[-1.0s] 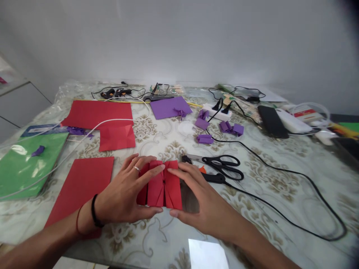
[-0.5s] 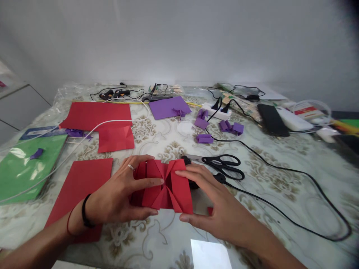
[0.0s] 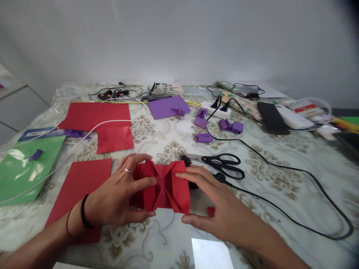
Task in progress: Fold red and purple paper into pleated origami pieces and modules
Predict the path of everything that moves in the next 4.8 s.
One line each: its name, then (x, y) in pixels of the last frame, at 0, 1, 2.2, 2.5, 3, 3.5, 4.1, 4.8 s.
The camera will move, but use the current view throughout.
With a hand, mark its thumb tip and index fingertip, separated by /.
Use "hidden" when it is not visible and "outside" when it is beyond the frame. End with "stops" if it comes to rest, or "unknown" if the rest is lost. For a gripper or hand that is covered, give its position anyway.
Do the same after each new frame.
red and purple pleated origami assembly: (162, 187) (162, 181) (162, 183) (163, 183) (154, 187) stops
left hand: (152, 210)/(158, 182) (145, 201)/(146, 190) (146, 202)/(148, 209) (156, 189)/(152, 197) (156, 158)/(155, 161) (154, 154)/(149, 158) (155, 151)/(155, 156) (154, 155)/(151, 159)
right hand: (179, 216)/(175, 177) (195, 194)/(183, 186) (169, 206)/(170, 215) (169, 208)/(167, 215) (168, 215)/(164, 218) (169, 215)/(166, 219) (169, 214)/(167, 218) (171, 205)/(167, 212)

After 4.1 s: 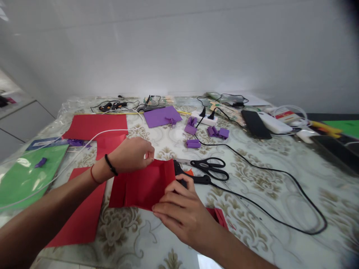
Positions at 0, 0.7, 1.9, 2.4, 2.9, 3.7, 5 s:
small folded red paper module: (217, 218) (217, 218) (217, 218) (217, 218) (217, 218) (203, 208) (180, 208)
left hand: (147, 156)/(148, 161) (146, 160)/(143, 163) (140, 195)/(144, 171) (142, 195)/(147, 174) (143, 194)/(153, 177) (141, 190)/(142, 154) (131, 199)/(143, 173)
right hand: (154, 208)/(153, 213) (157, 201)/(154, 208) (166, 193)/(160, 180) (162, 198)/(155, 186) (200, 187)/(193, 185) (205, 217)/(193, 199) (154, 198)/(156, 195)

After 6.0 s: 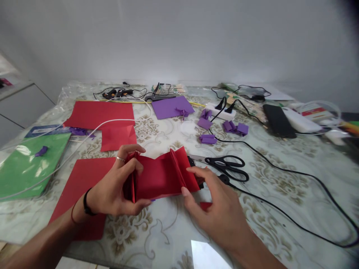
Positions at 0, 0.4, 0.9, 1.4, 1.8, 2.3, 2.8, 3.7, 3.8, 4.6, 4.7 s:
red and purple pleated origami assembly: (159, 176) (159, 177) (162, 182) (158, 183) (159, 184) (159, 185) (158, 185) (156, 185) stops
left hand: (150, 200)/(139, 177) (149, 201)/(139, 177) (154, 216)/(147, 185) (148, 204)/(146, 194) (147, 195)/(148, 198) (149, 196)/(149, 199) (141, 190)/(147, 195) (138, 186)/(143, 196) (137, 185)/(142, 194) (145, 182)/(155, 168) (145, 181)/(156, 165)
right hand: (188, 185)/(187, 170) (187, 187)/(186, 165) (189, 184)/(185, 156) (178, 159)/(174, 158) (179, 160)/(176, 161) (180, 161)/(175, 168) (181, 164)/(184, 170) (178, 168)/(186, 170) (180, 166)/(186, 170) (171, 187)/(167, 179) (172, 192)/(165, 181)

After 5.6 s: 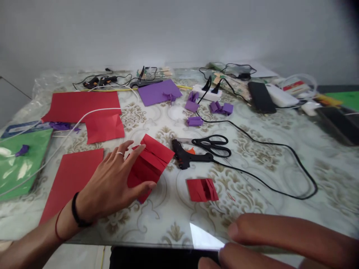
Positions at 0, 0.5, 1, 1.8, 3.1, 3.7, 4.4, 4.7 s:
red and purple pleated origami assembly: (147, 167) (145, 161) (148, 162) (142, 162) (142, 175) (141, 175) (144, 175) (147, 174)
small folded red paper module: (203, 190) (203, 190) (203, 190) hidden (191, 193) (177, 187) (185, 207) (177, 204)
left hand: (152, 181)/(145, 144) (134, 180)/(149, 145) (150, 182)/(150, 143) (143, 180)/(139, 141) (138, 192)/(156, 173) (147, 195)/(156, 170) (148, 191)/(159, 160) (152, 194)/(159, 162)

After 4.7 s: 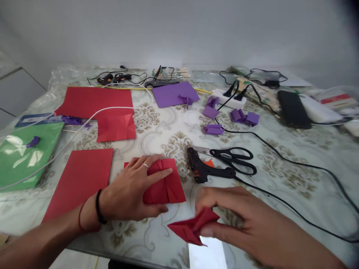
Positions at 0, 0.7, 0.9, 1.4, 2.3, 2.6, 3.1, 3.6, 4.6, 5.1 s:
red and purple pleated origami assembly: (157, 182) (152, 191) (151, 192) (148, 193) (157, 192) (159, 196) (160, 203) stops
small folded red paper module: (194, 226) (182, 208) (172, 213) (176, 208) (207, 185) (199, 179) (172, 185) (172, 188) (176, 190) (175, 190)
left hand: (161, 206)/(172, 171) (144, 190)/(163, 177) (145, 187)/(164, 168) (142, 177)/(151, 177) (153, 192)/(160, 170) (153, 196)/(164, 181) (157, 198)/(171, 172) (161, 199)/(167, 183) (162, 195)/(177, 186) (163, 194)/(169, 187)
right hand: (194, 224)/(188, 220) (187, 203)/(186, 203) (180, 208)/(178, 212) (183, 202)/(163, 191) (209, 174)/(194, 171) (205, 169)/(201, 166) (180, 179)/(172, 179) (177, 190)/(173, 185) (184, 197)/(174, 183) (181, 201)/(181, 197)

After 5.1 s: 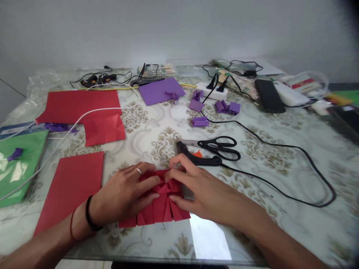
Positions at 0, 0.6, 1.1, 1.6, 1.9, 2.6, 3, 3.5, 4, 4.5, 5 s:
red and purple pleated origami assembly: (155, 199) (154, 199) (154, 199) (154, 198) (154, 198) (153, 182) (136, 167) (159, 162) (155, 179) (142, 181) (143, 180)
small folded red paper module: (165, 185) (165, 183) (165, 182) (165, 183) (164, 179) (230, 194) (234, 194) (240, 195) stops
left hand: (155, 190)/(160, 182) (155, 191)/(153, 186) (155, 191)/(159, 182) (155, 192)/(164, 172) (158, 199)/(161, 161) (152, 197)/(151, 152) (118, 147)/(151, 155) (134, 148)/(164, 147) (140, 156)/(153, 150) (142, 158)/(142, 146) (133, 176)/(141, 174)
right hand: (172, 194)/(173, 191) (175, 191)/(176, 184) (176, 190)/(177, 184) (173, 191)/(172, 189) (175, 186)/(176, 186) (238, 204)/(228, 185) (177, 180)/(168, 149) (174, 163)/(170, 141) (177, 159)/(172, 145) (166, 170)/(165, 168) (165, 170)/(158, 171)

